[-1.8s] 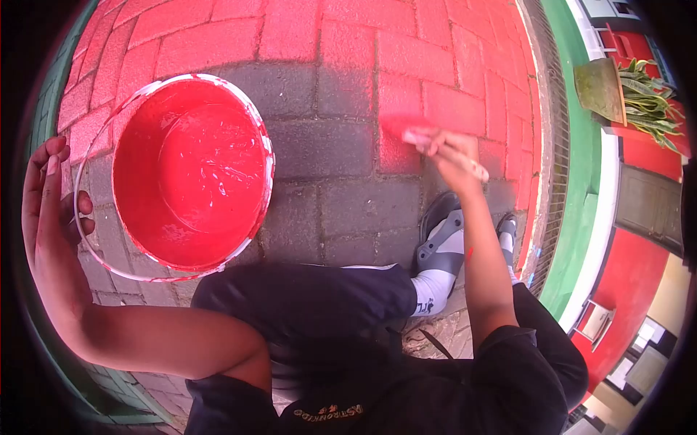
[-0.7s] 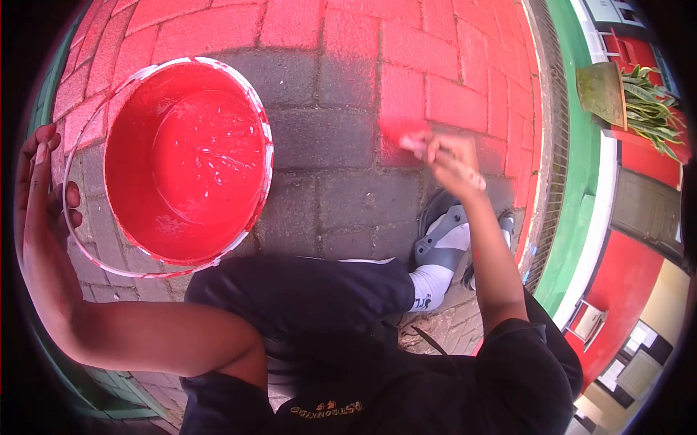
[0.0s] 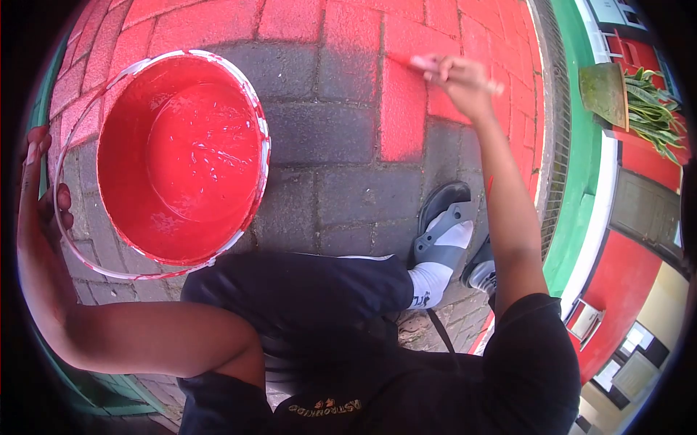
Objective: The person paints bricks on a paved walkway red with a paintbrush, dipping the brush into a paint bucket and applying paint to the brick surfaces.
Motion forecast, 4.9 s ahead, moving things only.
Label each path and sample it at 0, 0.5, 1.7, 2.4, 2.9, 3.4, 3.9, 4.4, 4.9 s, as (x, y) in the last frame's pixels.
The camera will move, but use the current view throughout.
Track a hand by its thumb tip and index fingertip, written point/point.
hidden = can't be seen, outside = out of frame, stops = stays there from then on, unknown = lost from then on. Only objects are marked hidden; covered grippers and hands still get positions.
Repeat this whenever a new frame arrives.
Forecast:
wooden-handled paintbrush: (438, 67) (434, 181) (477, 152) (474, 145) (379, 133) (422, 92) (418, 97) (461, 84) (429, 167)
right hand: (430, 78)/(441, 85) (435, 180)/(446, 194) (468, 145)/(482, 151) (464, 137)/(477, 142) (376, 136)/(376, 136) (409, 89)/(420, 87) (408, 95)/(418, 109) (447, 84)/(463, 86) (428, 169)/(440, 180)

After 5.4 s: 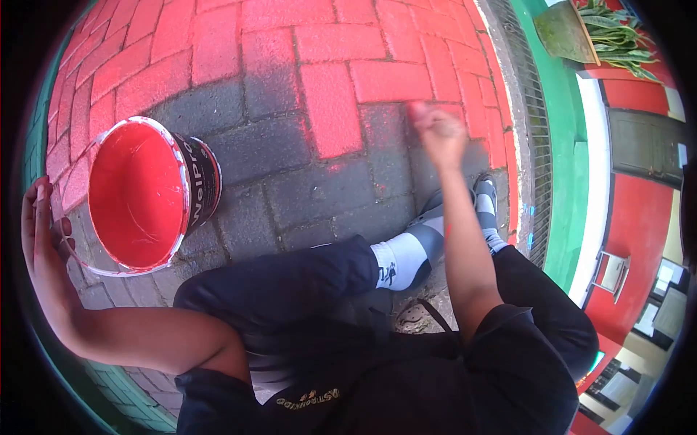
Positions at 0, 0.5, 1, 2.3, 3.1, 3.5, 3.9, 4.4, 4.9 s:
wooden-handled paintbrush: (431, 120) (416, 115) (124, 178) (481, 121) (486, 124) (446, 124) (502, 111) (465, 106) (435, 135)
left hand: (40, 207)/(42, 184) (56, 209)/(58, 195) (53, 224)/(55, 208) (321, 139)/(315, 138) (306, 133)/(299, 134) stops
right hand: (426, 123)/(429, 127) (387, 112)/(423, 121) (119, 183)/(123, 178) (475, 117)/(485, 118) (481, 122)/(491, 120) (438, 126)/(445, 133) (490, 107)/(497, 110) (459, 107)/(469, 110) (433, 136)/(442, 141)

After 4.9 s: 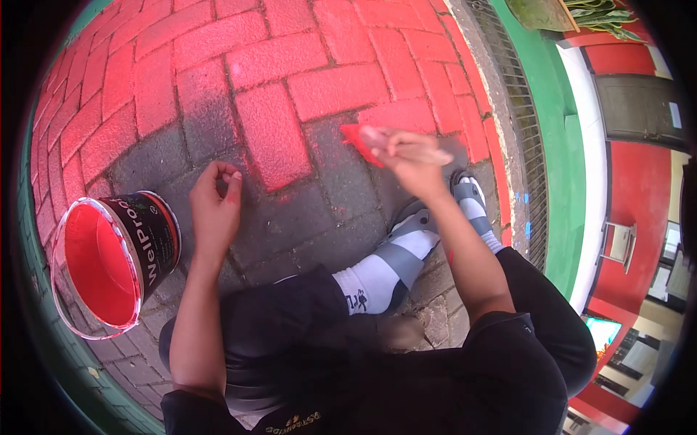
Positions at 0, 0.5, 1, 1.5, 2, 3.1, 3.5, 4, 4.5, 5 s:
wooden-handled paintbrush: (388, 145) (400, 110) (428, 92) (407, 104) (398, 124) (412, 119) (459, 118) (436, 123) (432, 143) (445, 124)
right hand: (385, 146)/(397, 150) (413, 114)/(410, 118) (431, 93)/(440, 99) (397, 110)/(418, 109) (389, 128)/(405, 131) (411, 120)/(422, 128) (447, 119)/(459, 123) (425, 124)/(441, 130) (431, 145)/(436, 151) (435, 128)/(455, 134)

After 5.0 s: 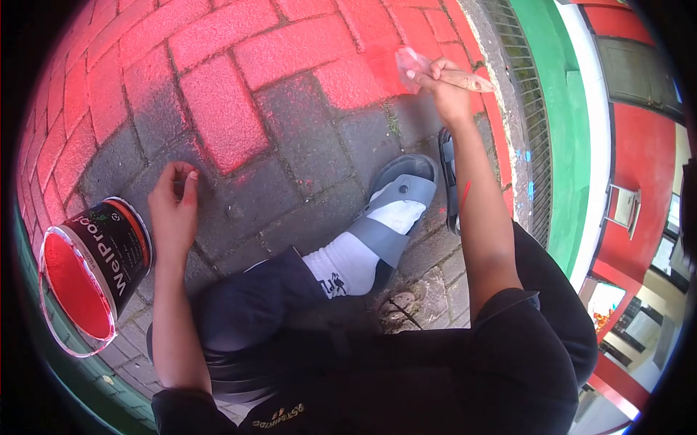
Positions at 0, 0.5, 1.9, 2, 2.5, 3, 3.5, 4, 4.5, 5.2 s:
wooden-handled paintbrush: (423, 72) (428, 72) (362, 79) (403, 68) (364, 85) (358, 82) (366, 63) (434, 64) (430, 67) (426, 57)
right hand: (410, 77)/(436, 83) (420, 71)/(439, 78) (360, 70)/(378, 64) (386, 63)/(404, 59) (360, 85)/(381, 78) (354, 78)/(376, 72) (358, 69)/(372, 62) (419, 65)/(433, 66) (416, 65)/(433, 68) (413, 58)/(412, 64)

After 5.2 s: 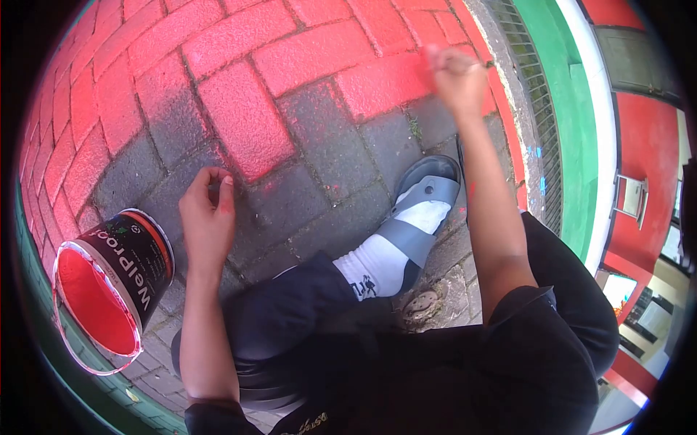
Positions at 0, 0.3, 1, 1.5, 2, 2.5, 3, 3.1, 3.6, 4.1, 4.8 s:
wooden-handled paintbrush: (444, 61) (395, 69) (398, 103) (432, 87) (441, 78) (433, 69) (435, 70) (427, 105) (441, 88) (463, 63) (335, 144)
left hand: (224, 179)/(223, 179) (224, 179)/(223, 180) (223, 179)/(222, 180) (224, 179)/(223, 182) (224, 181)/(221, 181) (225, 182)/(219, 180) (226, 183)/(220, 182) (225, 183)/(219, 180) (225, 184)/(219, 181) (228, 184)/(224, 183) (190, 191)/(190, 184)
right hand: (432, 63)/(431, 69) (396, 83)/(398, 91) (410, 91)/(416, 97) (435, 86)/(448, 91) (435, 83)/(451, 83) (432, 72)/(452, 72) (428, 78)/(448, 82) (424, 109)/(442, 111) (434, 93)/(457, 91) (453, 66)/(469, 74) (338, 148)/(357, 154)

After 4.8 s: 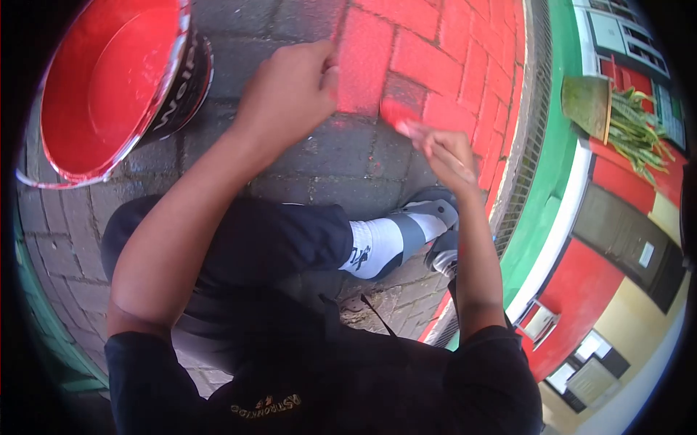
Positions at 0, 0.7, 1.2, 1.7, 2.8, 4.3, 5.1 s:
wooden-handled paintbrush: (421, 136) (421, 153) (427, 146) outside outside outside (451, 153)
left hand: (331, 70)/(326, 65) (335, 62)/(320, 65) (332, 86)/(317, 87) (329, 170)/(321, 160) (338, 152)/(336, 145) (343, 165)/(330, 156) (298, 126)/(282, 124)
right hand: (420, 140)/(432, 154) (423, 158)/(435, 171) (426, 155)/(430, 164) outside/(580, 11) outside outside (453, 152)/(467, 162)

